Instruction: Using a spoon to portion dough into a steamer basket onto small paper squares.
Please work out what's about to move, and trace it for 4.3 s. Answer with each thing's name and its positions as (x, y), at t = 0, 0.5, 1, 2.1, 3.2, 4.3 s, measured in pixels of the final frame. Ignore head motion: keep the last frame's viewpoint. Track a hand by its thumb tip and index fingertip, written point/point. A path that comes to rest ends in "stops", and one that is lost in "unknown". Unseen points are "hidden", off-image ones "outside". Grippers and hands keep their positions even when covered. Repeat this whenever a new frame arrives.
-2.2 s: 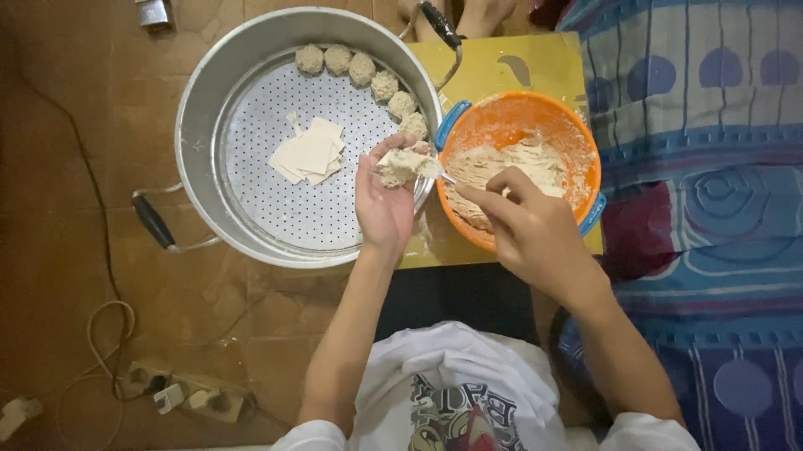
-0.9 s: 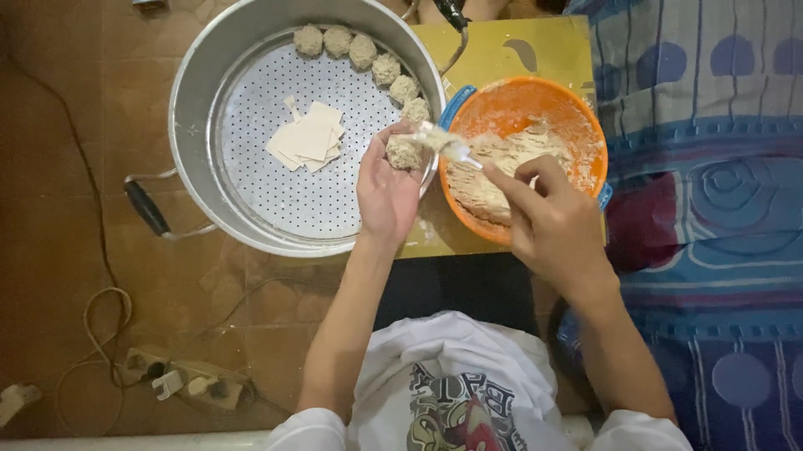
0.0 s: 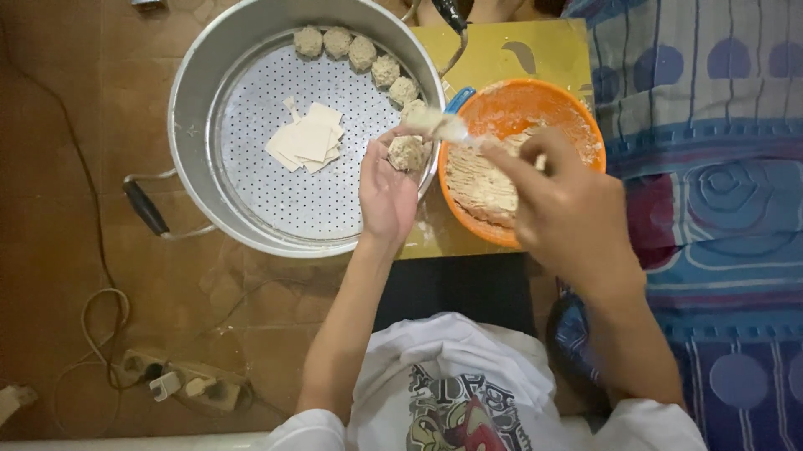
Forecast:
metal spoon: (474, 142) (479, 169) (458, 169) (546, 152) (526, 158) (552, 136)
left hand: (375, 144)/(405, 126) (373, 143)/(391, 133) (365, 139)/(392, 130) (383, 138)/(396, 121) (395, 141)/(403, 123) (393, 139)/(411, 122)
right hand: (528, 185)/(488, 145) (522, 203)/(490, 175) (501, 198)/(460, 176) (562, 159)/(551, 162) (542, 157)/(537, 153) (577, 149)/(577, 129)

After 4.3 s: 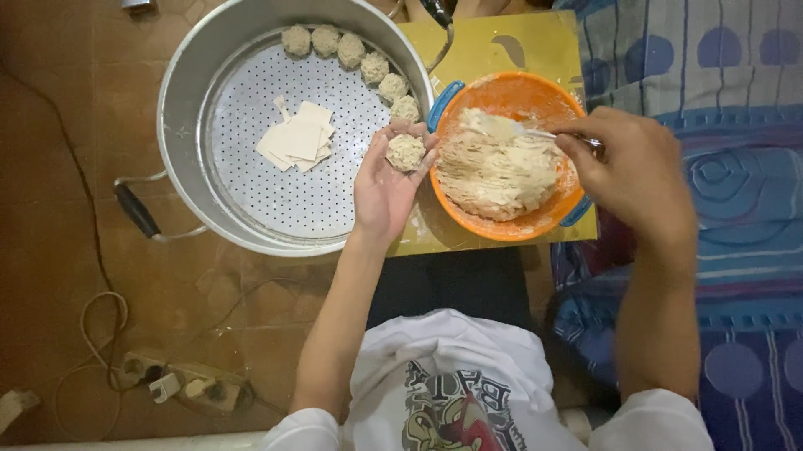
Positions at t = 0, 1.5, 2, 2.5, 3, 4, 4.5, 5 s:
metal spoon: (542, 134) (472, 179) (494, 176) (475, 181) (485, 185) (477, 187) (475, 175) (481, 173)
beige dough ball: (405, 153) (407, 155) (408, 156) (399, 159) (398, 160) (395, 156) (397, 158) (413, 172)
left hand: (385, 140)/(403, 123) (415, 152)/(410, 125) (406, 149)/(404, 122) (392, 155)/(395, 121) (388, 158)/(393, 121) (394, 160)/(392, 121) (389, 162)/(388, 119) (400, 162)/(420, 140)
right hand: (566, 147)/(566, 127) (513, 196)/(480, 175) (546, 194)/(511, 176) (520, 201)/(490, 183) (522, 201)/(501, 189) (525, 204)/(497, 189) (528, 200)/(495, 176) (541, 194)/(501, 168)

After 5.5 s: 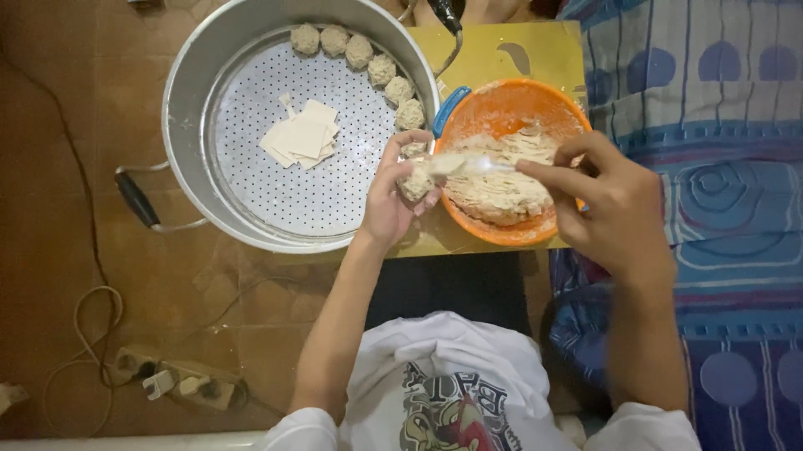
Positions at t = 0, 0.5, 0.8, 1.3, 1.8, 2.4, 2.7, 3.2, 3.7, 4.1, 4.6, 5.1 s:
metal spoon: (502, 167) (492, 163) (480, 172) (495, 168) (487, 166) (480, 173) (493, 182) (493, 170) (463, 178) (464, 190) (465, 197) (479, 177)
beige dough ball: (415, 178) (415, 176) (416, 176) (406, 171) (403, 168) (406, 168) (391, 150) (409, 144) (405, 146) (405, 147) (400, 131) (398, 131)
left hand: (410, 169)/(426, 136) (409, 163)/(428, 132) (409, 167)/(434, 133) (391, 138)/(423, 133) (385, 130)/(419, 135) (384, 127)/(423, 142) (358, 122)/(403, 121) (393, 157)/(407, 104) (376, 121)/(402, 116) (373, 123)/(400, 122) (368, 121)/(384, 100) (366, 117)/(393, 101)
right hand: (558, 189)/(524, 164) (546, 188)/(511, 162) (535, 202)/(499, 173) (550, 197)/(518, 166) (540, 194)/(507, 165) (537, 198)/(501, 170) (543, 212)/(516, 181) (540, 202)/(514, 169) (508, 204)/(475, 187) (506, 220)/(472, 196) (507, 221)/(478, 199) (525, 206)/(488, 179)

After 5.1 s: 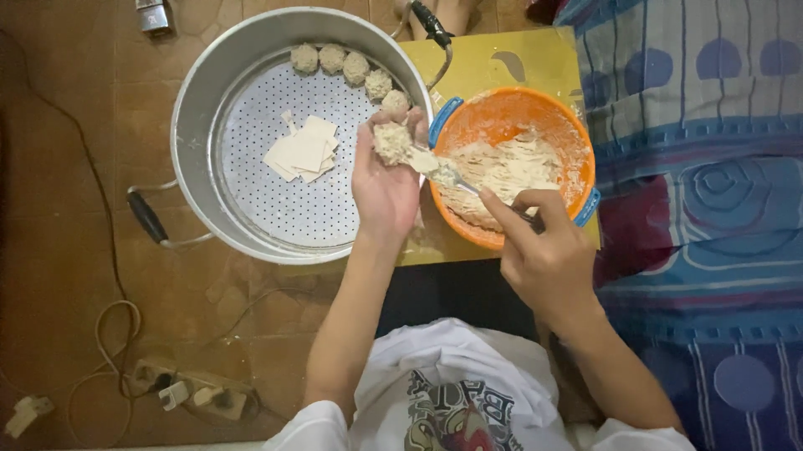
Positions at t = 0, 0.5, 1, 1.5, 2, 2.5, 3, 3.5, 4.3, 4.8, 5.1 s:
metal spoon: (470, 187) (471, 180) (464, 195) (478, 180) (478, 180) (494, 160) (487, 161) (470, 179) (479, 173) (459, 177) (460, 175)
beige dough ball: (391, 143) (393, 147) (391, 149) (398, 156) (400, 162) (399, 168) (398, 169) (394, 162) (398, 136) (388, 147) (386, 151)
left hand: (359, 131)/(385, 114) (364, 126)/(382, 122) (364, 127)/(382, 128) (372, 132)/(390, 122) (380, 136)/(398, 123) (381, 139)/(398, 126) (382, 138)/(401, 124) (375, 138)/(395, 123) (377, 146)/(388, 99) (353, 131)/(378, 117) (351, 133)/(377, 125)
right hand: (518, 215)/(479, 189) (520, 208)/(483, 183) (514, 219)/(482, 203) (530, 205)/(496, 184) (529, 205)/(498, 187) (547, 187)/(509, 167) (542, 186)/(500, 168) (514, 198)/(481, 183) (522, 194)/(493, 179) (503, 204)/(472, 184) (505, 201)/(472, 183)

